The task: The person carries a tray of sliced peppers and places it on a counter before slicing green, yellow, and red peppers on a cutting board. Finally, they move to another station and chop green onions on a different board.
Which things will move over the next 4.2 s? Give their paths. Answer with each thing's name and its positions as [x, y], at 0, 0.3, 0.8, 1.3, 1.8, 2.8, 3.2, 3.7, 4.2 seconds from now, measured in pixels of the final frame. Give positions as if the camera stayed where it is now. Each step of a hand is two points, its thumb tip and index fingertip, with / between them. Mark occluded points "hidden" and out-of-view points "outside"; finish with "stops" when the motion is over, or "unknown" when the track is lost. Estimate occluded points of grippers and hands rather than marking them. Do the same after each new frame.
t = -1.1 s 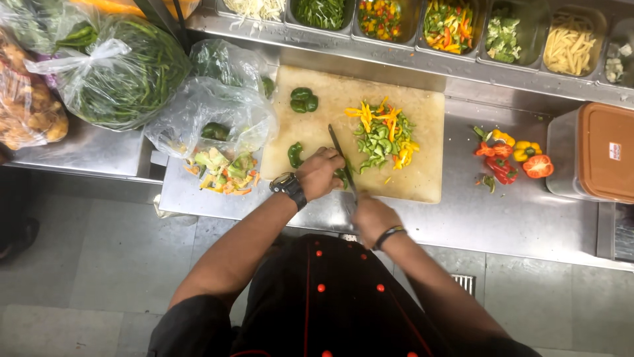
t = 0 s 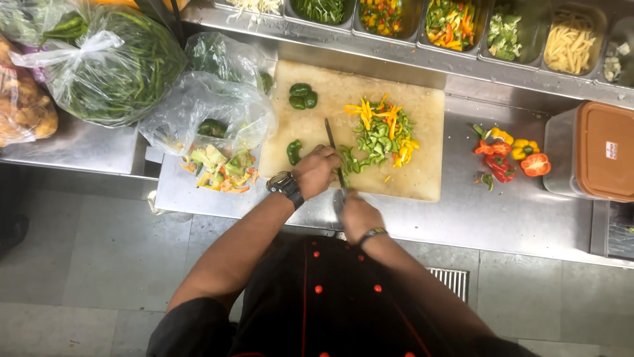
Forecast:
kitchen knife: [337, 161] [353, 147] [338, 163] [336, 161] [335, 160] [365, 202] [369, 166] [348, 164] [342, 166]
curved green pepper piece: [293, 152] [293, 152] [293, 152] [293, 152] [293, 152] [313, 160] [320, 164] [317, 164] [331, 164]
left hand: [335, 178]/[338, 167] [334, 174]/[337, 168] [334, 174]/[336, 171] [333, 174]/[335, 172] [333, 174]/[334, 173] [316, 149]/[316, 137] [317, 171]/[314, 150] [321, 178]/[318, 171] [330, 172]/[329, 157]
right hand: [354, 226]/[354, 201] [362, 205]/[369, 184] [366, 217]/[366, 202] [364, 225]/[363, 200] [361, 227]/[356, 208] [386, 238]/[377, 233] [393, 236]/[379, 226] [372, 231]/[364, 222] [375, 235]/[367, 223]

